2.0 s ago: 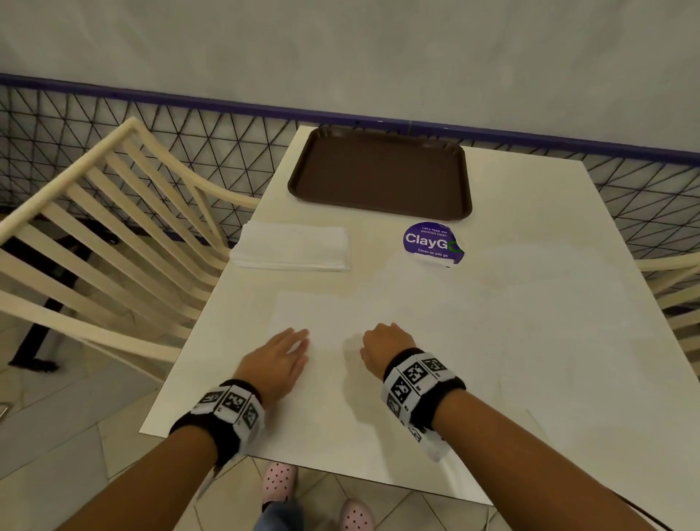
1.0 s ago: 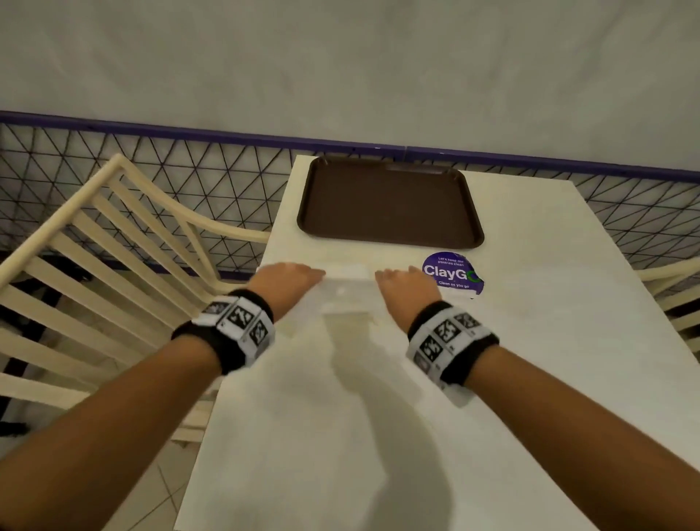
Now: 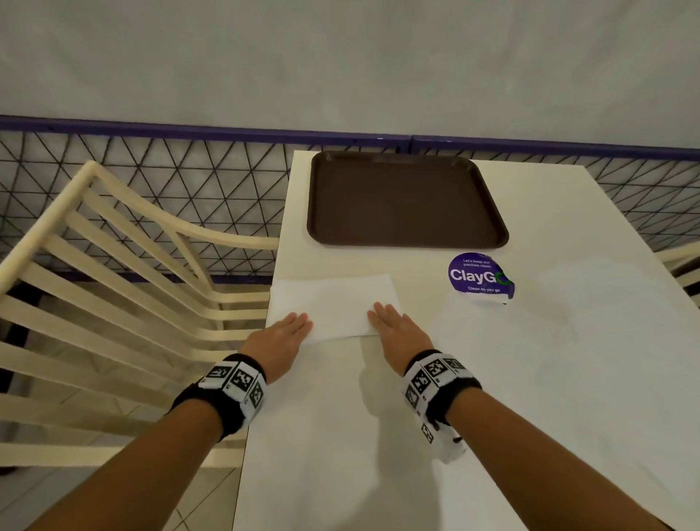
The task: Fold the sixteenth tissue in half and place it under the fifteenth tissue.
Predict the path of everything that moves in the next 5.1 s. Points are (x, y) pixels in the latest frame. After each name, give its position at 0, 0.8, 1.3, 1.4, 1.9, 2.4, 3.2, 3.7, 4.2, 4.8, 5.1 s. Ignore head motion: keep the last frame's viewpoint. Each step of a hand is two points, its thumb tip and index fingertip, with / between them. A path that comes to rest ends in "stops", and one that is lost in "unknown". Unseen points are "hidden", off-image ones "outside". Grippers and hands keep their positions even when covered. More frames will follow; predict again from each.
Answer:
white paper tissue: (481, 339) (481, 339) (473, 360) (478, 361) (459, 375) (411, 427) (387, 405) (385, 401) (391, 398) (396, 403) (395, 403)
left hand: (292, 337)/(311, 313) (461, 423)/(467, 384) (475, 411)/(475, 374) (477, 413)/(481, 372) (455, 420)/(447, 428) (392, 470)/(384, 457) (348, 417)/(335, 432) (350, 415)/(330, 422) (399, 420)/(378, 394) (406, 423)/(378, 386) (408, 423)/(379, 388)
right hand: (390, 331)/(369, 303) (502, 444)/(498, 403) (512, 463)/(518, 444) (531, 488)/(532, 460) (505, 420)/(488, 389) (466, 434)/(456, 434) (432, 384)/(457, 393) (428, 384)/(442, 385) (427, 385)/(445, 387) (424, 452)/(402, 415) (465, 439)/(445, 403)

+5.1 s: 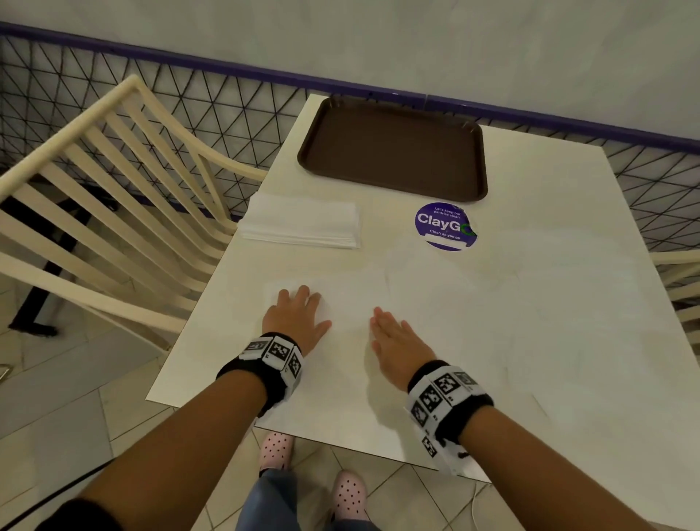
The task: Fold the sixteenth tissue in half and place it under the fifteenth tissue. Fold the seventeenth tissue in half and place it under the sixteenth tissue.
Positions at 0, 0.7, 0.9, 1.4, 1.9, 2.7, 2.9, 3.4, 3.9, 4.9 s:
white paper tissue: (328, 302) (325, 302) (326, 304) (325, 299) (311, 179) (299, 216) stops
white paper tissue: (437, 296) (437, 296) (437, 296) (437, 296) (437, 296) (437, 296) (437, 296) (437, 296) (417, 297) (419, 300)
left hand: (331, 315)/(318, 287) (293, 365)/(283, 342) (284, 339)/(274, 331) (280, 357)/(292, 325) (268, 145)/(286, 138) (243, 253)/(263, 234) (267, 236)/(271, 225) (337, 335)/(351, 319) (373, 320)/(386, 304) (378, 307)/(394, 302)
right hand: (376, 337)/(371, 311) (380, 335)/(371, 314) (371, 325)/(373, 316) (353, 320)/(357, 305) (375, 167)/(362, 160) (347, 239)/(332, 216) (344, 244)/(340, 224) (417, 341)/(424, 322) (422, 335)/(425, 330) (403, 350)/(412, 335)

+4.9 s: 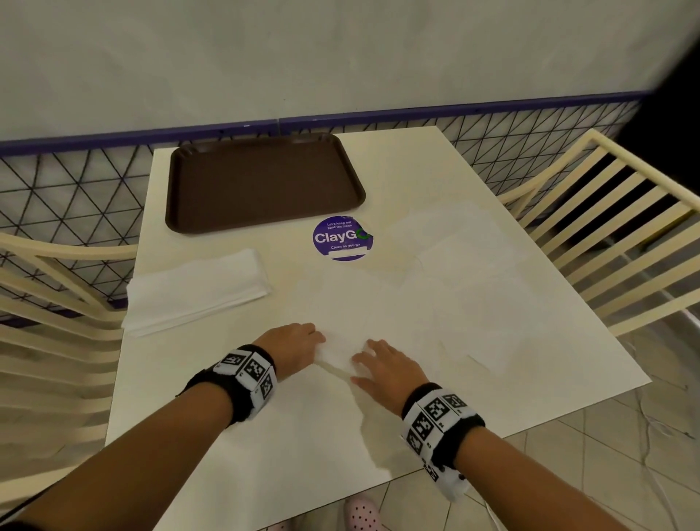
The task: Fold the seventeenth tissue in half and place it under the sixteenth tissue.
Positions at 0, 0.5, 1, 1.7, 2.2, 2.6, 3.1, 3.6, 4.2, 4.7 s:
white paper tissue: (348, 315) (338, 318) (338, 311) (255, 380) (244, 383) (236, 371) stops
left hand: (313, 343)/(326, 331) (296, 354)/(319, 327) (311, 338)/(322, 316) (210, 411)/(202, 415) (192, 404)/(186, 402) (184, 381)/(176, 388) (185, 375)/(157, 399) (187, 357)/(161, 343) (240, 374)/(230, 346) (241, 376)/(231, 346)
right hand: (352, 375)/(355, 354) (359, 363)/(352, 355) (366, 341)/(357, 329) (297, 375)/(295, 371) (282, 372)/(294, 371) (267, 340)/(278, 347) (269, 335)/(287, 338) (268, 335)/(286, 339) (263, 333)/(278, 326) (271, 395)/(260, 364)

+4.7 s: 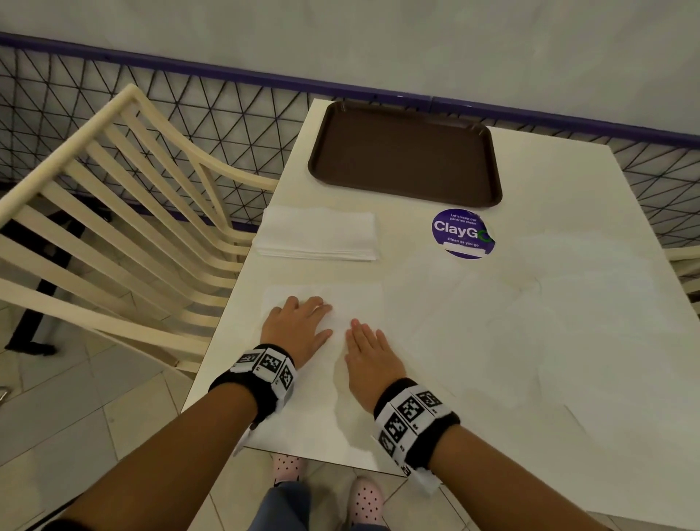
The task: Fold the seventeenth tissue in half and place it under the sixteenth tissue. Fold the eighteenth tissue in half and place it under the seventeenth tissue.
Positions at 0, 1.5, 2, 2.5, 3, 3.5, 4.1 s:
white paper tissue: (325, 313) (331, 313) (333, 277) (323, 185) (317, 231) stops
white paper tissue: (448, 304) (448, 304) (448, 304) (448, 304) (448, 304) (448, 304) (430, 308)
left hand: (333, 322)/(331, 293) (313, 329)/(334, 296) (288, 288)/(293, 284) (229, 211)/(266, 192) (229, 281)/(264, 258) (321, 302)/(333, 274) (405, 346)/(421, 309)
right hand: (352, 351)/(350, 320) (358, 336)/(364, 327) (382, 277)/(366, 272) (379, 192)/(356, 171) (366, 249)/(346, 227) (422, 289)/(423, 270) (435, 347)/(438, 329)

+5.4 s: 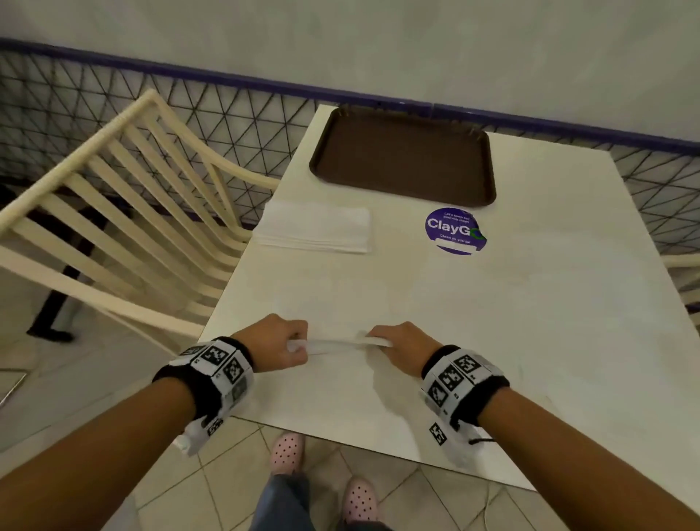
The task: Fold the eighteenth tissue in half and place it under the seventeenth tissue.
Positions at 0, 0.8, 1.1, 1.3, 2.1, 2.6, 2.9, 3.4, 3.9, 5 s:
white paper tissue: (341, 332) (332, 312) (331, 310) (333, 310) (333, 308) (333, 304) (330, 305) (328, 304) (330, 305) (323, 198)
left hand: (304, 349)/(297, 348) (293, 299)/(281, 312) (290, 295)/(269, 307) (291, 295)/(269, 304) (338, 317)/(314, 293) (339, 315)/(314, 287) (333, 319)/(310, 292) (361, 343)/(364, 321) (297, 336)/(290, 314) (283, 174)/(308, 164)
right hand: (382, 344)/(369, 347) (373, 301)/(392, 309) (370, 299)/(388, 314) (370, 299)/(389, 309) (373, 295)/(390, 305) (343, 339)/(342, 311) (383, 342)/(374, 316) (381, 337)/(378, 330) (377, 328)/(382, 324) (377, 186)/(359, 176)

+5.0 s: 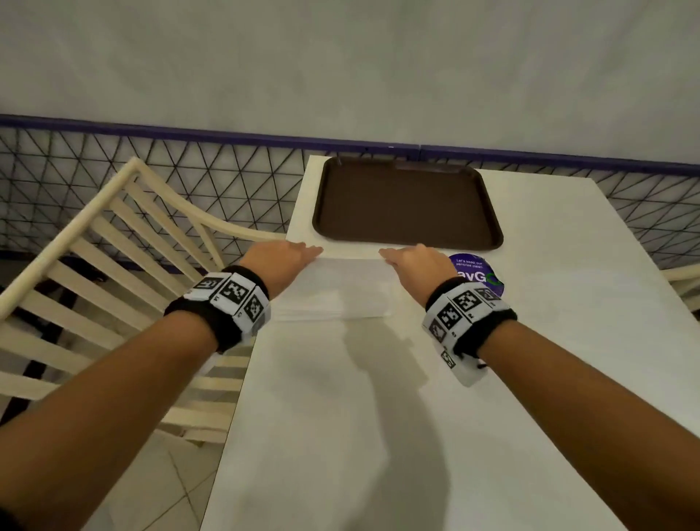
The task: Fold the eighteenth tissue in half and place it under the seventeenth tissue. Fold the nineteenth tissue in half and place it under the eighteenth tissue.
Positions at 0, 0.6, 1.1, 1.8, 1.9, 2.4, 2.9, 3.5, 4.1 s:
white paper tissue: (343, 269) (329, 290) stops
white paper tissue: hidden hidden hidden (474, 366) (470, 363) (413, 394) (411, 381) (412, 370) (412, 371)
left hand: (301, 252)/(324, 237) (275, 311)/(306, 289) (320, 324)/(315, 316) (451, 393)/(473, 372) (411, 430)/(435, 406) (386, 420)/(383, 418) (372, 387)/(371, 382) (374, 357)/(362, 369) (374, 357)/(358, 365)
right hand: (402, 255)/(379, 244) (391, 311)/(362, 287) (424, 324)/(414, 304) (504, 444)/(508, 400) (498, 441)/(502, 392) (460, 428)/(443, 405) (466, 395)/(466, 390) (465, 369)/(470, 379) (468, 370)/(487, 377)

